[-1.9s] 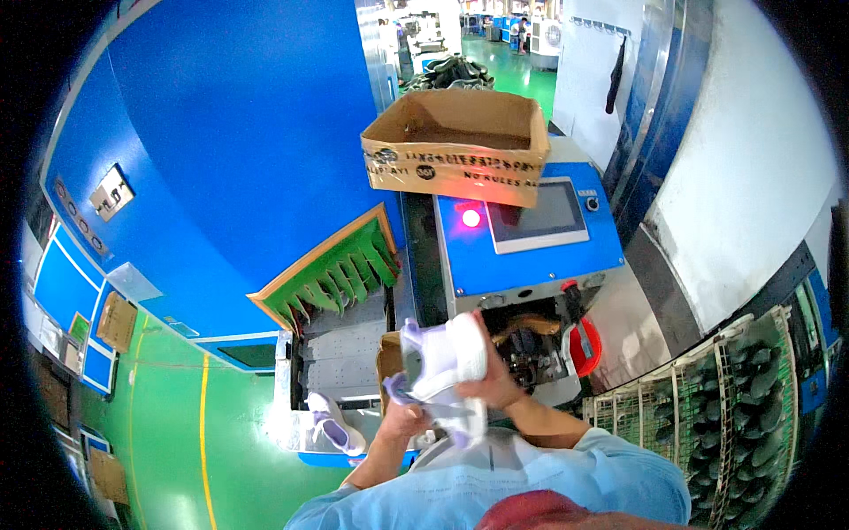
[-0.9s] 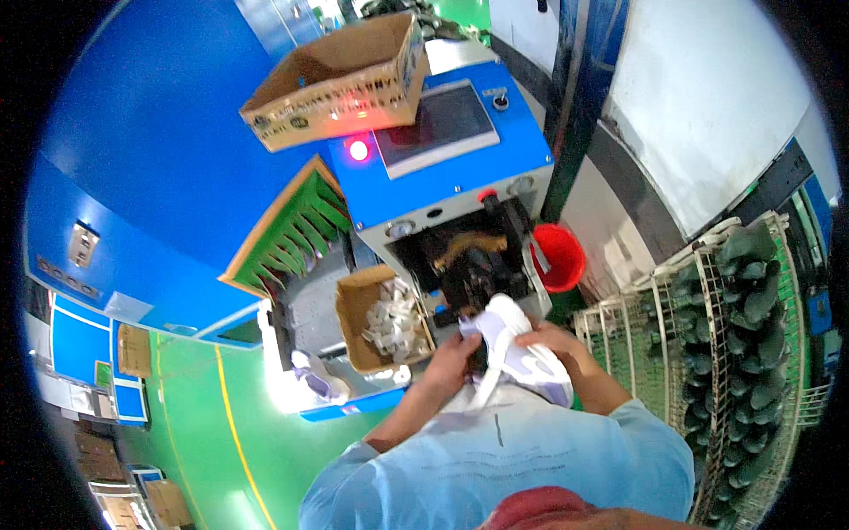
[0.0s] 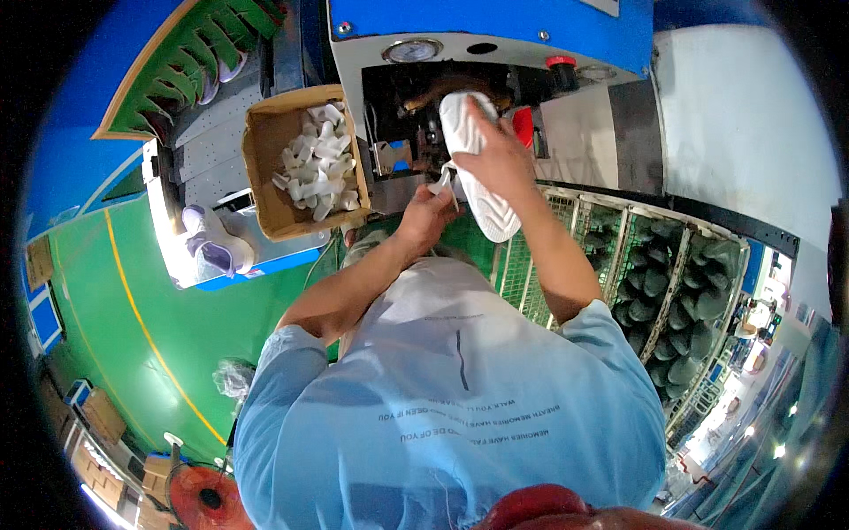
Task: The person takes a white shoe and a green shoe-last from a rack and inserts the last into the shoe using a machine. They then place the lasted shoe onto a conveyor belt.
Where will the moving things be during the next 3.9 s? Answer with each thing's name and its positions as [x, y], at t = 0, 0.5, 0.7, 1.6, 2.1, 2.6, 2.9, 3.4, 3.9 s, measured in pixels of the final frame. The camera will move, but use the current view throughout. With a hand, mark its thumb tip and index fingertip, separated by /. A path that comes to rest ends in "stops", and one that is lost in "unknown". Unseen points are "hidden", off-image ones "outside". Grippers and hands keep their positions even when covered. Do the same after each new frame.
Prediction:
white and lavender sneaker: [478, 166] [473, 154] [484, 155] [407, 234] [461, 267] [335, 242] [220, 227] [259, 326] [349, 517]
white and lavender sneaker: [215, 244] [215, 244] [215, 244] [215, 244] [215, 244] [215, 244] [197, 245] [236, 342] outside
dark green shoe last: hidden hidden hidden [505, 223] [577, 284] hidden hidden hidden hidden
left hand: [445, 188]/[443, 187] [349, 182]/[356, 190] [389, 192]/[395, 201] [380, 228]/[387, 222] [454, 267]/[440, 252] [288, 291]/[284, 270] [249, 266]/[240, 262] [282, 357]/[271, 355] outside
right hand: [459, 156]/[479, 101] [456, 146]/[487, 100] [464, 159]/[501, 120] [503, 258]/[523, 234] [573, 291]/[578, 302] [549, 249]/[559, 252] [484, 190]/[491, 173] [414, 174]/[404, 142] [375, 210]/[356, 186]

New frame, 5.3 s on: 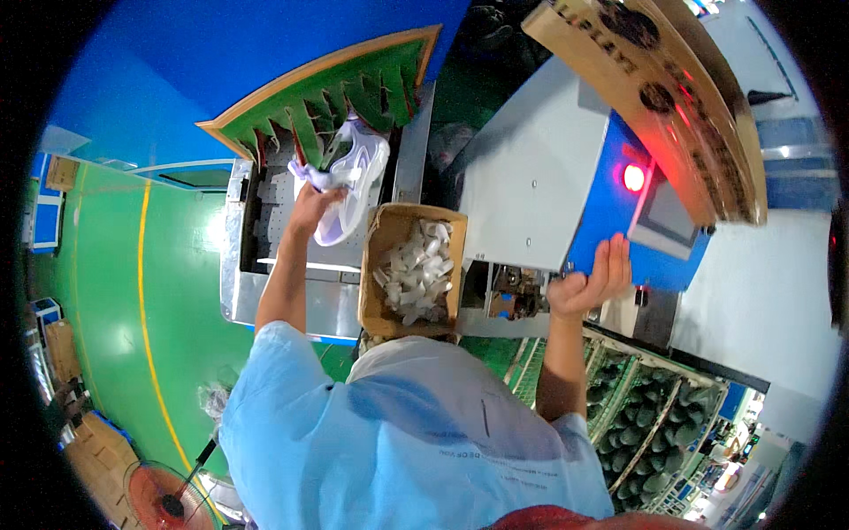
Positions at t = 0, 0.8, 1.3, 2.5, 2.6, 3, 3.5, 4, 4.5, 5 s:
white and lavender sneaker: [345, 179] [553, 340] [540, 373] [556, 332] [557, 321] [547, 297] [554, 313] [481, 388] [473, 364] [470, 377]
dark green shoe last: [337, 154] hidden hidden [549, 308] [549, 310] [547, 316] [544, 322] [542, 329] [558, 418] [564, 427]
left hand: [340, 195]/[339, 183] [526, 347]/[511, 337] [537, 381]/[505, 386] [525, 358]/[525, 346] [527, 343]/[528, 334] [510, 329]/[506, 333] [477, 320]/[472, 323] [504, 367]/[502, 374] [501, 392]/[497, 375] [512, 399]/[508, 386]
right hand: [581, 272]/[608, 242] [557, 379]/[611, 324] [545, 385]/[568, 336] [572, 332]/[587, 302] [561, 319]/[592, 288] [542, 294]/[573, 266] [546, 325]/[588, 307] [530, 365]/[553, 342] [542, 425]/[553, 428] [553, 427]/[553, 431]

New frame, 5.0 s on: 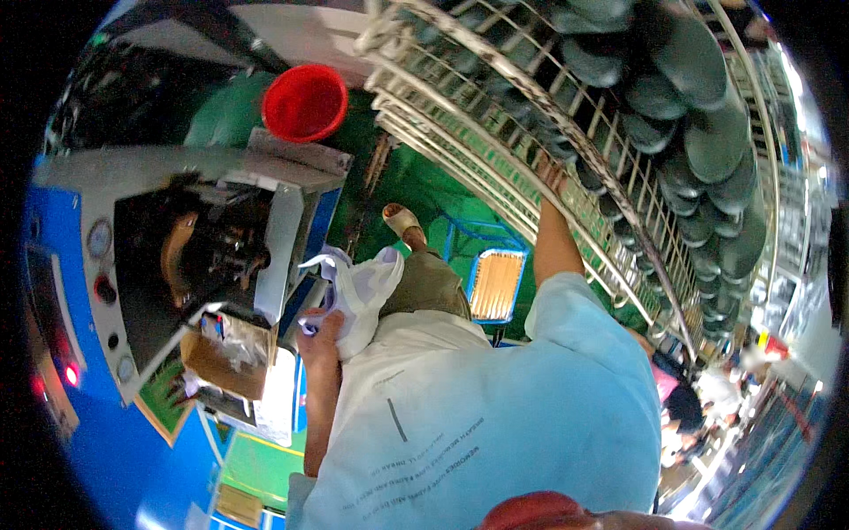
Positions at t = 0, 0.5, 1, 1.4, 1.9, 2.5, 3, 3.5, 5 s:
white and lavender sneaker: [356, 294] [231, 399] [270, 392] [266, 404] stops
white and lavender sneaker: [198, 378] [198, 378] [198, 378] [196, 360] [194, 404] [270, 332] [277, 299] [232, 263] [323, 324]
dark green shoe last: [178, 385] [178, 385] [178, 385] [187, 375] [203, 358] [236, 326] [273, 304] [212, 257] [241, 269]
left hand: [337, 316]/[324, 310] [247, 443]/[242, 434] [242, 404]/[248, 400] [202, 357]/[201, 363] [204, 416]/[195, 402] [257, 369]/[256, 359] [231, 325]/[245, 307] [240, 303]/[247, 293] [292, 319]/[311, 311]
right hand: [535, 166]/[547, 165] [264, 237]/[258, 218] [124, 388]/[105, 366] [143, 379]/[117, 368] [176, 423]/[138, 413] [237, 318]/[246, 337] [268, 312]/[241, 265] [213, 278]/[183, 225] [226, 310]/[223, 281]

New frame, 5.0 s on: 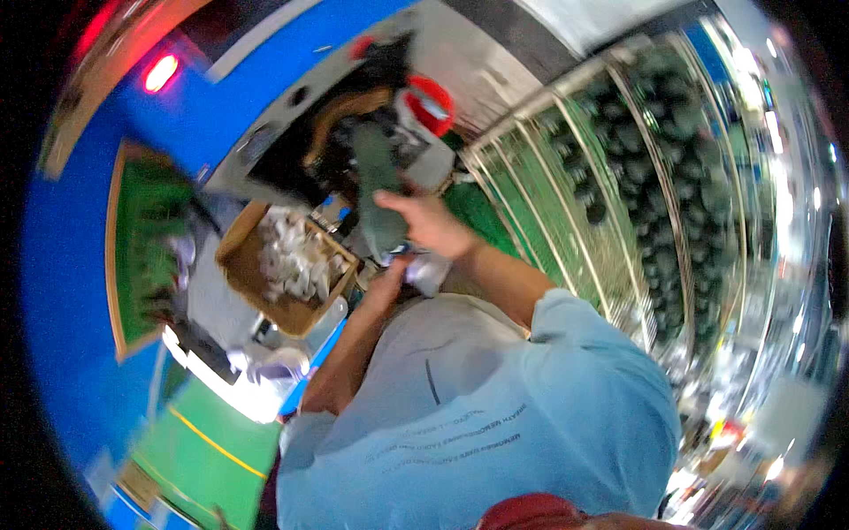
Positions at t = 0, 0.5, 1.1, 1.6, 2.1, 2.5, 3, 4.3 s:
white and lavender sneaker: [269, 367] [269, 367] [269, 367] [269, 367] [306, 406] [487, 521] hidden hidden
white and lavender sneaker: [427, 272] [442, 260] [467, 255] [253, 350] [314, 390] [472, 506] hidden hidden
white and lavender sneaker: hidden hidden hidden [193, 265] [193, 265] [193, 265] [193, 265] [194, 291]
dark green shoe last: [378, 185] [584, 254] hidden hidden hidden hidden hidden hidden
left hand: [404, 254]/[413, 259] [419, 258]/[412, 261] [456, 266]/[441, 264] [284, 380]/[282, 368] [338, 408]/[334, 410] [503, 498]/[506, 504] [414, 474]/[416, 473] [224, 315]/[202, 310]
right hand: [382, 197]/[378, 177] [573, 253]/[586, 264] [593, 246]/[606, 251] [461, 196]/[457, 184] [413, 214]/[400, 196] [381, 239]/[359, 232] [339, 243]/[326, 233] [256, 178]/[238, 122]

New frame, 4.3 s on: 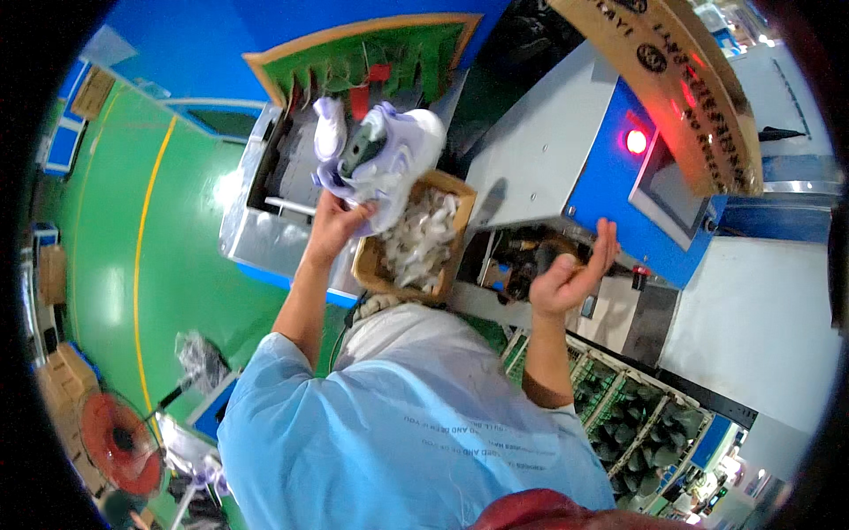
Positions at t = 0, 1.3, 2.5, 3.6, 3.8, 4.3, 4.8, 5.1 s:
white and lavender sneaker: [385, 162] [514, 337] [555, 317] [536, 318] [490, 364] [426, 317] [467, 368] [453, 366]
dark green shoe last: [363, 143] [568, 352] [582, 313] [592, 319] [592, 319] [575, 403] [521, 493] hidden
left hand: [374, 206]/[362, 173] [457, 294]/[461, 306] [521, 323]/[520, 314] [497, 301]/[492, 315] [500, 321]/[504, 354] [451, 310]/[452, 313] [500, 399]/[503, 382] [497, 404]/[491, 386]
right hand: [569, 256]/[607, 229] [554, 358]/[552, 322] [562, 306]/[594, 280] [512, 338]/[552, 325] [480, 394]/[505, 366] [508, 352]/[527, 332] [494, 477]/[489, 484] [501, 471]/[497, 480]

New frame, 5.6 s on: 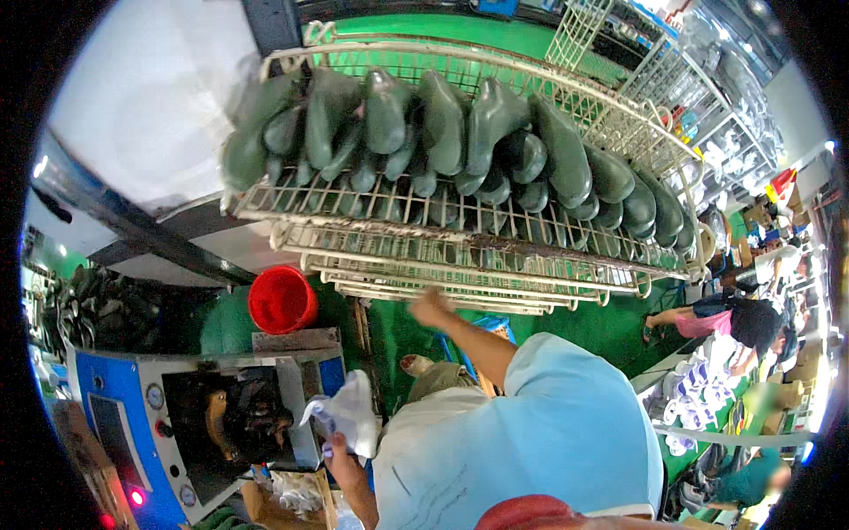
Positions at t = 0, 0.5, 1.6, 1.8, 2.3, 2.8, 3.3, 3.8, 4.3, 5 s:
white and lavender sneaker: [348, 415] outside outside stops
white and lavender sneaker: hidden hidden outside outside [250, 523] [283, 430] [292, 434] [256, 416] [252, 422] [251, 435]
dark green shoe last: hidden hidden hidden hidden outside [253, 446] [292, 455] hidden hidden hidden
left hand: [337, 437]/[341, 429] outside outside outside outside/[255, 518] [297, 477]/[301, 477] [273, 460]/[278, 453] [279, 442]/[281, 432] [281, 451]/[289, 446] [286, 491]/[291, 486]
right hand: [409, 306]/[420, 298] [261, 415]/[258, 405] [198, 513]/[175, 497] [194, 508]/[171, 496] [252, 529]/[211, 512] [262, 411]/[262, 430] [285, 433]/[263, 409] [245, 433]/[209, 404] [250, 435]/[208, 414] [260, 440]/[221, 430]

